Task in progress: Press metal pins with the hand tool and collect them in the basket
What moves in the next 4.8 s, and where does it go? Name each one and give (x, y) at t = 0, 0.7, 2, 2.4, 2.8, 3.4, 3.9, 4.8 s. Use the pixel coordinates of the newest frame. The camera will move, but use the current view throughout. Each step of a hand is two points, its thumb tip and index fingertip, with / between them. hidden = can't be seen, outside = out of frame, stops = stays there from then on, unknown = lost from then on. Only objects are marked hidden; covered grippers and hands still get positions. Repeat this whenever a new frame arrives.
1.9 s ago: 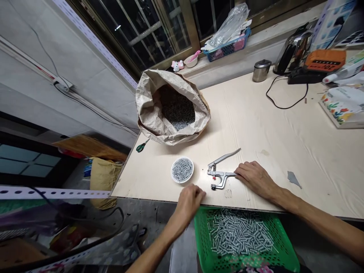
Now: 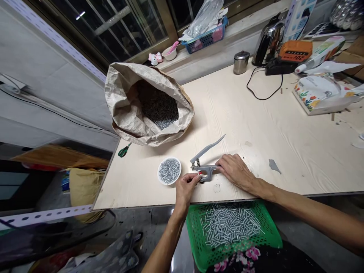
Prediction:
silver hand press pliers: (206, 167) (208, 175) (213, 178) (215, 178) (215, 179) (221, 176) (219, 172) (208, 178)
left hand: (201, 175)/(201, 177) (210, 187)/(201, 194) (216, 190)/(208, 199) (216, 191)/(210, 198) (213, 191)/(211, 197) (223, 183)/(222, 169) (223, 174)/(223, 172) (200, 187)/(198, 192)
right hand: (217, 167)/(218, 167) (217, 171)/(220, 172) (211, 155)/(213, 155) (228, 182)/(212, 155) (233, 182)/(217, 156) (232, 183)/(224, 166) (228, 170)/(230, 174) (220, 176)/(222, 178)

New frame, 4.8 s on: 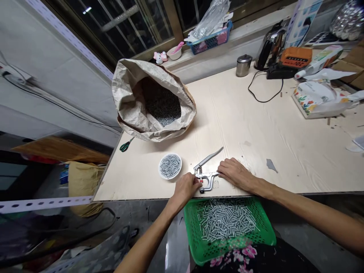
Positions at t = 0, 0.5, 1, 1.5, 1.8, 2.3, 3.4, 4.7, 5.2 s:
silver hand press pliers: (207, 174) (210, 171) (209, 171) (208, 172) (209, 174) (210, 176) (211, 175) (222, 172) (219, 171)
left hand: (199, 183)/(197, 187) (171, 164)/(170, 168) (176, 164)/(176, 167) (202, 181)/(202, 185) (205, 184)/(200, 191) (211, 188)/(199, 194) (212, 187)/(200, 193) (230, 181)/(229, 165) (230, 172)/(223, 174)
right hand: (219, 173)/(221, 174) (221, 170)/(223, 172) (221, 170)/(223, 172) (222, 170)/(223, 174) (221, 170)/(224, 175) (222, 175)/(225, 178) (213, 157)/(216, 155) (231, 180)/(228, 166) (225, 170)/(230, 172)

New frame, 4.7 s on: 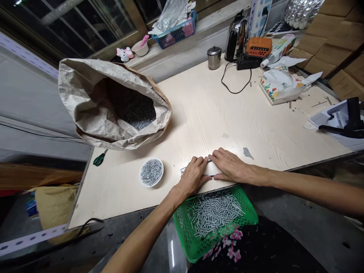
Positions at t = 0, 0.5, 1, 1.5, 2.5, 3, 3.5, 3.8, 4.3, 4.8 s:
silver hand press pliers: (204, 170) (202, 169) (193, 177) (193, 173) (198, 162) (200, 166) (196, 167) (197, 168) (195, 169) (197, 172)
left hand: (212, 177)/(210, 162) (211, 169)/(206, 171) (176, 179)/(178, 184) (177, 183)/(180, 187) (225, 179)/(216, 162) (147, 169)/(154, 165) (153, 172)/(157, 172) (187, 176)/(187, 177) (192, 178)/(190, 180) (196, 184)/(188, 191)
right hand: (214, 175)/(209, 163) (207, 167)/(212, 168) (208, 177)/(207, 172) (207, 169)/(209, 171) (204, 144)/(207, 147) (204, 146)/(205, 150) (203, 156)/(203, 156) (206, 169)/(210, 171) (207, 166)/(208, 171) (207, 177)/(201, 161)

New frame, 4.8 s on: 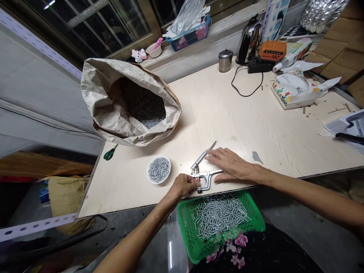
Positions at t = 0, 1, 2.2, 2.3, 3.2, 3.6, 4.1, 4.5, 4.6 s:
silver hand press pliers: (204, 172) (209, 167) (196, 168) stops
left hand: (203, 184)/(194, 190) (215, 172)/(214, 160) (211, 185)/(210, 175) (197, 177)/(195, 176) (161, 171)/(163, 171) (160, 163)/(164, 161) (160, 166)/(164, 166) stops
right hand: (214, 178)/(208, 161) (220, 173)/(216, 162) (212, 145)/(210, 147) (213, 145)/(211, 148) (214, 146)/(211, 150) (213, 146)/(211, 149) (213, 146)/(211, 149) (210, 158)/(205, 155) (210, 162)/(205, 159)

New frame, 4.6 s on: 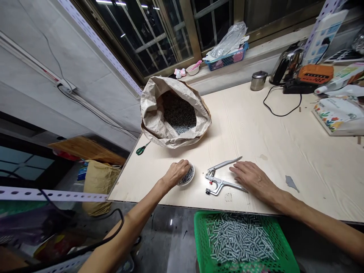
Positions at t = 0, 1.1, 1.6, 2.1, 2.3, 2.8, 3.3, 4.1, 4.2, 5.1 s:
silver hand press pliers: (219, 179) (218, 179) (220, 179) (219, 181) (219, 183) (219, 187) (219, 186) (227, 182) (226, 182) (214, 186)
left hand: (186, 167)/(188, 168) (186, 181)/(187, 182) (207, 181)/(208, 185) (211, 185)/(211, 189) (212, 189)/(210, 194) (217, 197)/(208, 204) (217, 197)/(209, 204) (234, 185)/(231, 182) (234, 185)/(231, 182) (203, 191)/(202, 195)
right hand: (237, 175)/(231, 170) (241, 192)/(233, 186) (235, 183)/(236, 187) (236, 185)/(237, 191) (236, 185)/(238, 192) (233, 196)/(228, 176) (233, 192)/(223, 169) (235, 182)/(237, 185) (234, 182)/(236, 184) (231, 166)/(228, 169)

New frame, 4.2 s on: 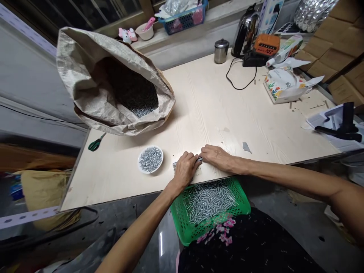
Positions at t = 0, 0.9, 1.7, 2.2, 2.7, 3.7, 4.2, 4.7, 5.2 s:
silver hand press pliers: (195, 161) (184, 167) (181, 168) (187, 167) (187, 165) (187, 166) (187, 167) (188, 167) (194, 161)
left hand: (202, 162)/(200, 160) (172, 175)/(173, 179) (207, 183)/(201, 164) (136, 167)/(139, 164) (141, 162)/(143, 163) (184, 176)/(181, 180) (186, 178)/(180, 185) (185, 175)/(181, 180) (198, 161)/(198, 154)
right hand: (202, 159)/(203, 161) (198, 145)/(196, 148) (193, 144)/(192, 145) (199, 164)/(200, 165) (200, 161)/(200, 162) (201, 160)/(204, 165) (203, 170)/(191, 145) (202, 165)/(197, 153) (203, 159)/(201, 155)

